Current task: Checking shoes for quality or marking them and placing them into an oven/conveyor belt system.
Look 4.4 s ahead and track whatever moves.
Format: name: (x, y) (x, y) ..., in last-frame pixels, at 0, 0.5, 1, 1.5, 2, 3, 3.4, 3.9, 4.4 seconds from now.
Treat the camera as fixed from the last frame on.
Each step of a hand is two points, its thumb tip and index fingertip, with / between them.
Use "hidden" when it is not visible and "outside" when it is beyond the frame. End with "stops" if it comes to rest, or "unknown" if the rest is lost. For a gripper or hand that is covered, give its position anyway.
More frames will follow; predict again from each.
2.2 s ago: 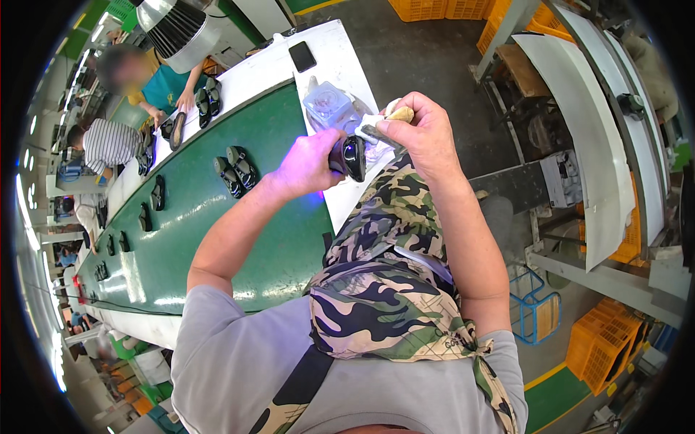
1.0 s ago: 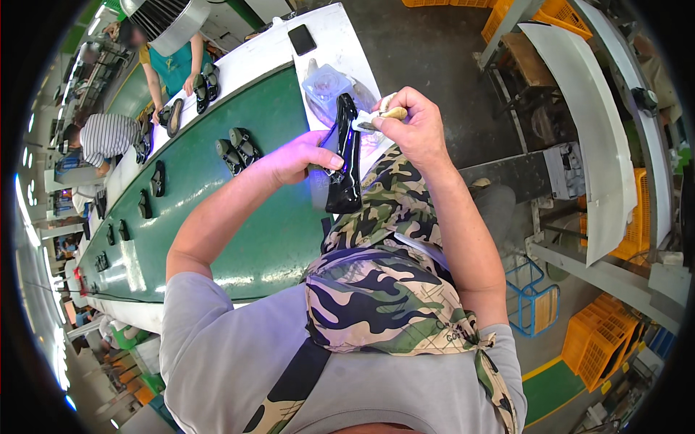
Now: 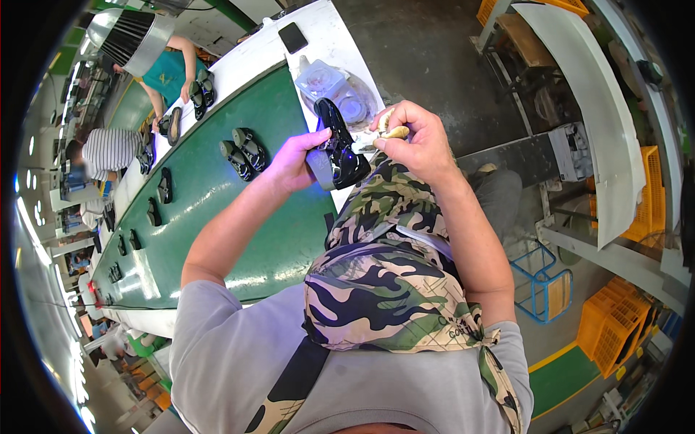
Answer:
small brush held with a white cloth: (378, 137) (387, 138) (400, 127) (453, 110) (482, 133) (495, 134) (488, 142) (480, 141) (386, 106)
glossy black wedge shoe: (338, 146) (339, 151) (344, 146) (375, 112) (569, 60) hidden hidden hidden hidden
glossy black wedge shoe: (237, 159) (237, 159) (237, 159) (237, 159) (237, 159) (237, 159) (237, 159) (237, 159) (266, 154)
glossy black wedge shoe: (251, 150) (251, 150) (251, 150) (251, 150) (251, 150) (251, 150) (251, 150) (251, 150) (271, 158)
left hand: (327, 130)/(342, 134) (319, 130)/(347, 132) (327, 134)/(364, 128) (358, 99)/(406, 110) (575, 46)/(570, 42) (645, 133)/(653, 103) (268, 139)/(253, 132) (275, 133)/(253, 138) (280, 159)/(268, 149)
right hand: (379, 142)/(395, 136) (392, 146)/(407, 141) (405, 138)/(421, 135) (449, 117)/(462, 118) (480, 131)/(486, 135) (497, 133)/(500, 135) (494, 139)/(496, 139) (486, 136)/(489, 137) (388, 106)/(391, 103)

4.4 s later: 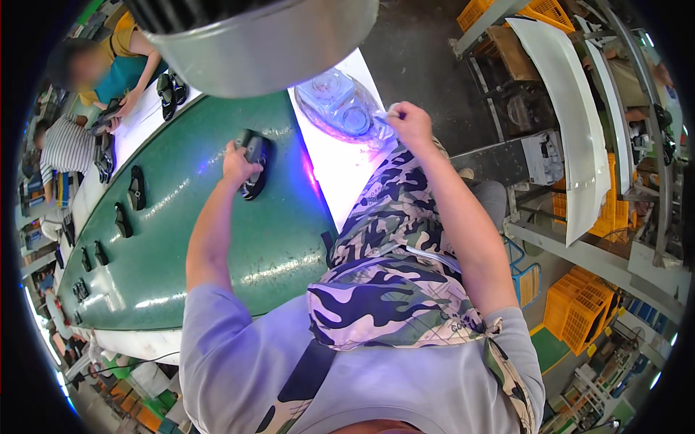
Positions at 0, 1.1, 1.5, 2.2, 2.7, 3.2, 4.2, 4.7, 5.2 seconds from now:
small brush held with a white cloth: (387, 116) (355, 120) (374, 116) (355, 108) (340, 107) (344, 137) (349, 114) (344, 121) (347, 125)
glossy black wedge shoe: (245, 161) (271, 178) (277, 189) (299, 187) (328, 232) (329, 209) (326, 202) (325, 208) (331, 214)
glossy black wedge shoe: (257, 168) (257, 205) (292, 268) stops
left hand: (260, 166)/(245, 154) (277, 197)/(262, 171) (289, 197)/(267, 194) (305, 169)/(283, 140) (311, 177)/(303, 159) (313, 169)/(304, 147) (322, 218)/(320, 174) (322, 217)/(324, 175) (326, 207)/(334, 174)
right hand: (389, 116)/(392, 113) (360, 122)/(357, 121) (380, 114)/(382, 111) (357, 108)/(368, 103) (340, 107)/(350, 101) (342, 136)/(353, 126) (352, 114)/(360, 106) (348, 116)/(356, 112) (354, 124)/(363, 121)

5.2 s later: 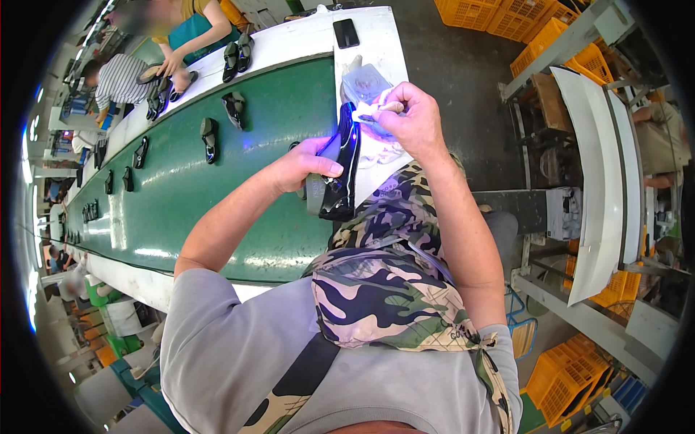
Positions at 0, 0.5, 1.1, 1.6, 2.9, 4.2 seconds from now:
small brush held with a white cloth: (375, 111) (371, 130) (372, 138) (369, 109) (381, 147) (395, 136)
glossy black wedge shoe: (339, 163) (339, 154) (332, 150) (341, 153) (341, 158) (338, 151)
left hand: (339, 173)/(355, 154) (338, 150)/(349, 144) (330, 137)/(342, 139) (338, 144)/(352, 141) (334, 138)/(350, 142) (319, 133)/(361, 141)
right hand: (380, 110)/(388, 111) (372, 132)/(381, 129) (372, 139)/(381, 135) (371, 110)/(380, 108) (384, 152)/(395, 147) (397, 143)/(408, 139)

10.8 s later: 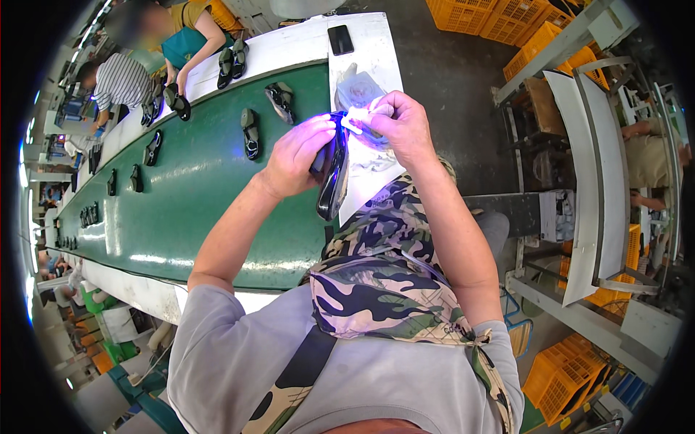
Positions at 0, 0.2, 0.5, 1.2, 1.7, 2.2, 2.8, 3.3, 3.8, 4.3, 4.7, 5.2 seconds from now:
small brush held with a white cloth: (364, 118) (364, 124) (374, 129) (388, 130) (388, 126) (392, 125) (384, 138) (372, 154) (378, 162) (398, 166) (418, 167) (457, 161)
glossy black wedge shoe: (332, 166) (335, 165) (340, 159) (348, 157) (348, 172) (346, 181) (342, 181) (340, 168) (343, 164) (357, 167) (367, 166) (382, 146)
left hand: (325, 159)/(332, 131) (325, 158)/(335, 129) (326, 154)/(337, 125) (335, 168)/(345, 143) (335, 196)/(342, 168) (336, 207)/(347, 176) (342, 193)/(355, 176) (340, 168)/(354, 161) (342, 157)/(352, 155) (352, 149)/(364, 155) (359, 145)/(375, 154) (370, 126)/(402, 139)
right hand: (366, 116)/(374, 113) (368, 122)/(375, 119) (372, 128)/(380, 121) (385, 132)/(394, 126) (388, 126)/(398, 124) (392, 125)/(402, 123) (386, 136)/(392, 134) (373, 154)/(382, 150) (377, 164)/(387, 160) (402, 171)/(413, 168) (424, 176)/(433, 176) (456, 165)/(468, 169)

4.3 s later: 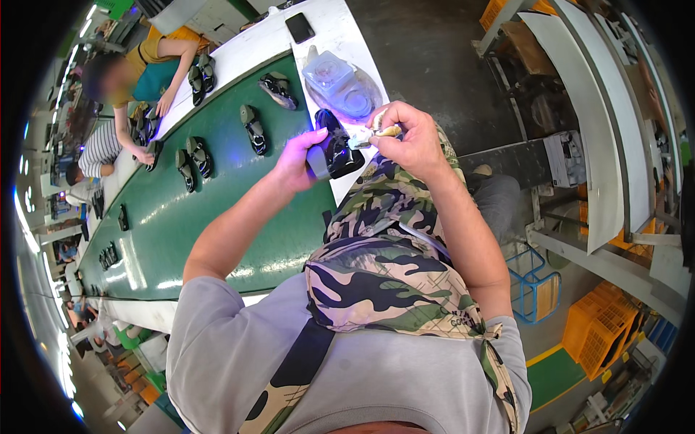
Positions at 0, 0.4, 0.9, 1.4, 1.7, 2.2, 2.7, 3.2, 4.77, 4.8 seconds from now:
small brush held with a white cloth: (371, 136) (390, 132) (434, 116) (487, 141) (486, 137) (481, 133) (490, 138) (483, 145) (467, 125) (466, 124)
glossy black wedge shoe: (336, 146) (345, 144) (355, 119) (500, 67) (601, 40) (630, 72) (635, 79) stops
glossy black wedge shoe: (278, 90) (278, 90) (278, 90) (278, 90) (278, 90) (278, 90) (278, 90) (278, 90) (278, 204) (274, 208)
left hand: (325, 130)/(341, 133) (331, 124)/(351, 130) (337, 102)/(375, 108) (498, 56)/(499, 53) (607, 46)/(597, 31) (627, 77)/(627, 57) (502, 92)/(507, 76) (276, 153)/(263, 149) (271, 215)/(269, 210) (266, 217)/(263, 214)
right hand: (376, 139)/(387, 134) (399, 139)/(410, 137) (434, 121)/(448, 122) (485, 138)/(489, 142) (484, 134)/(488, 138) (481, 133)/(485, 136) (491, 138)/(495, 140) (491, 143)/(491, 143) (474, 123)/(477, 122) (473, 121)/(475, 121)

